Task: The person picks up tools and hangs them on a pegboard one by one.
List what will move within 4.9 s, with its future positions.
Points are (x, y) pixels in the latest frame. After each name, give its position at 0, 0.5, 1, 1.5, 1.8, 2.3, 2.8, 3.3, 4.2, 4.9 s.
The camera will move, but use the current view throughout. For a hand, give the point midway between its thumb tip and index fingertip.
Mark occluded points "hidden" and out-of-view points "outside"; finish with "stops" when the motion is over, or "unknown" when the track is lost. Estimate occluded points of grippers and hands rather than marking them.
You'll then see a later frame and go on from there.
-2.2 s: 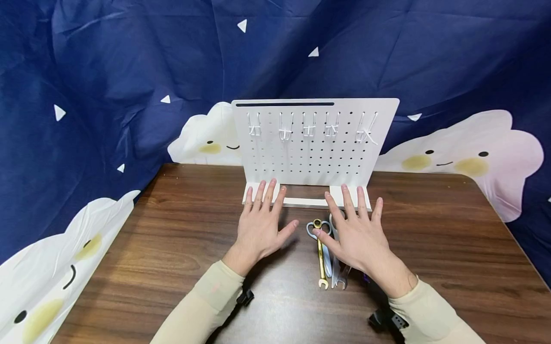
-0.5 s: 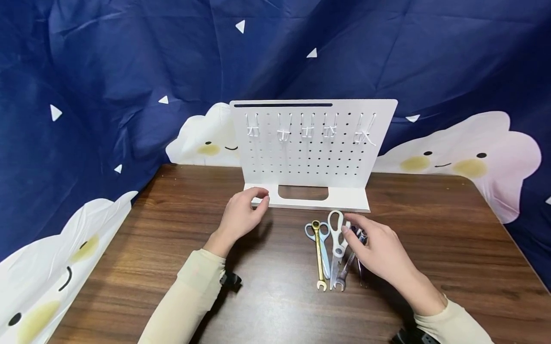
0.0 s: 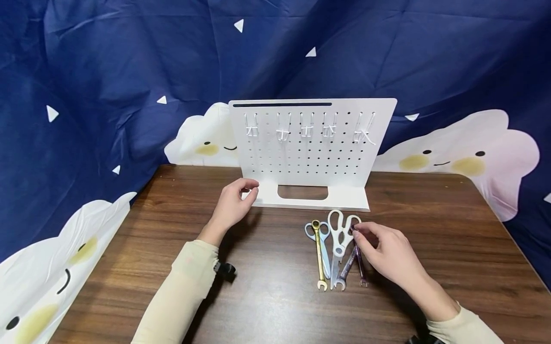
purple wrench: (359, 257) (359, 257) (359, 256) (359, 256) (360, 255) (361, 255) (360, 250) (352, 239) (329, 213) (302, 202)
left hand: (263, 187) (250, 176) (242, 167) (247, 163) (250, 162) stops
right hand: (360, 230) (368, 243) (364, 253) (363, 256) (365, 257) (364, 256) (363, 249) (354, 236) (333, 213) (306, 203)

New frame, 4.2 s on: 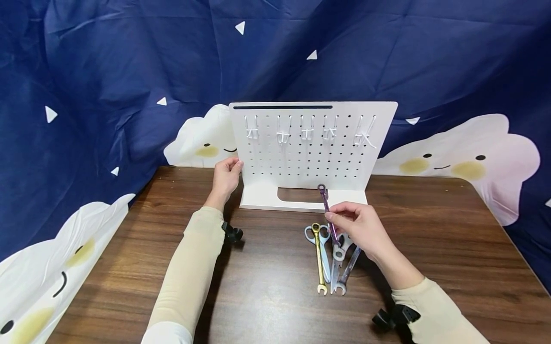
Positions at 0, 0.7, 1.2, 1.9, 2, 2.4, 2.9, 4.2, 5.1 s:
purple wrench: (329, 216) (302, 205) (288, 196) (266, 183) (265, 182) (260, 177) (254, 166) (255, 157) (254, 151)
right hand: (333, 215) (306, 205) (292, 196) (271, 184) (270, 182) (265, 175) (259, 164) (260, 156) (263, 154)

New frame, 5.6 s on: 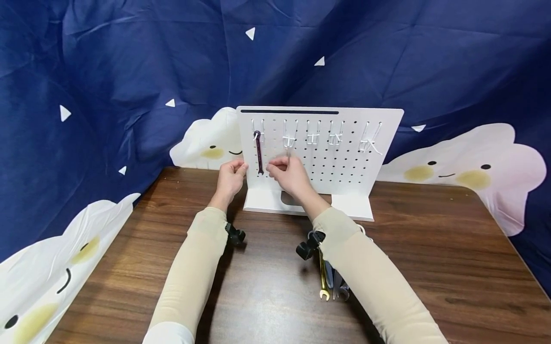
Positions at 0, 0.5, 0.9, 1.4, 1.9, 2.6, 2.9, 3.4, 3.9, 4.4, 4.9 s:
right hand: (274, 166) (285, 175) (293, 183) (307, 192) (323, 202) (341, 213) (347, 219) (355, 229) (361, 238) (366, 250) (364, 259)

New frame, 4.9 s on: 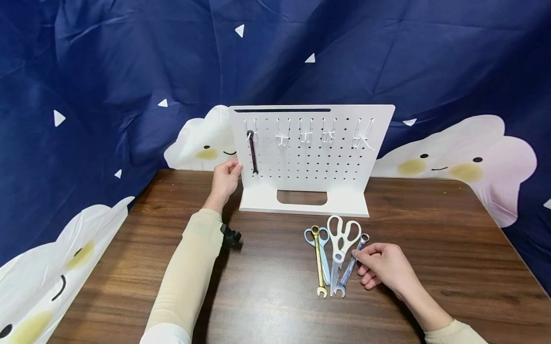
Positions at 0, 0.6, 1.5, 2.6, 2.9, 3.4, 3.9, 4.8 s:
silver wrench: (351, 265) (355, 263) (371, 262) (363, 240) (358, 233) (343, 222) (328, 213) (304, 199)
right hand: (360, 256) (362, 257) (371, 255) (366, 230) (361, 222) (348, 211) (332, 203) (307, 188)

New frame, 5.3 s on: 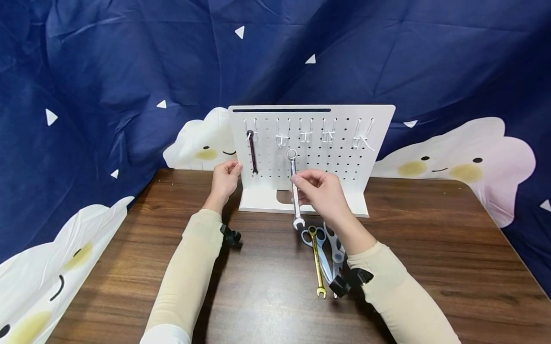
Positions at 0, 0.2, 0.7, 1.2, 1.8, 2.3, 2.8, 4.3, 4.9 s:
silver wrench: (295, 189) (292, 186) (290, 179) (286, 181) (284, 178) (283, 169) (282, 162) (282, 157) (282, 157)
right hand: (299, 180) (296, 176) (294, 169) (289, 172) (288, 171) (288, 164) (288, 161) (328, 187) (335, 207)

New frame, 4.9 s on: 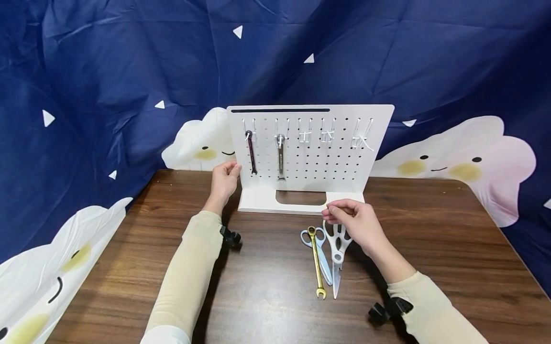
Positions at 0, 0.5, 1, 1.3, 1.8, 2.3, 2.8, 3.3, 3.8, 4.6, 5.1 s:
white scissors: (337, 254) (337, 254) (337, 254) (338, 253) (338, 252) (344, 253) (350, 249) (349, 233) (338, 215) (322, 197) (316, 183)
right hand: (334, 207) (341, 222) (345, 242) (345, 251) (345, 257) (352, 260) (356, 259) (351, 243) (342, 227) (327, 206) (320, 192)

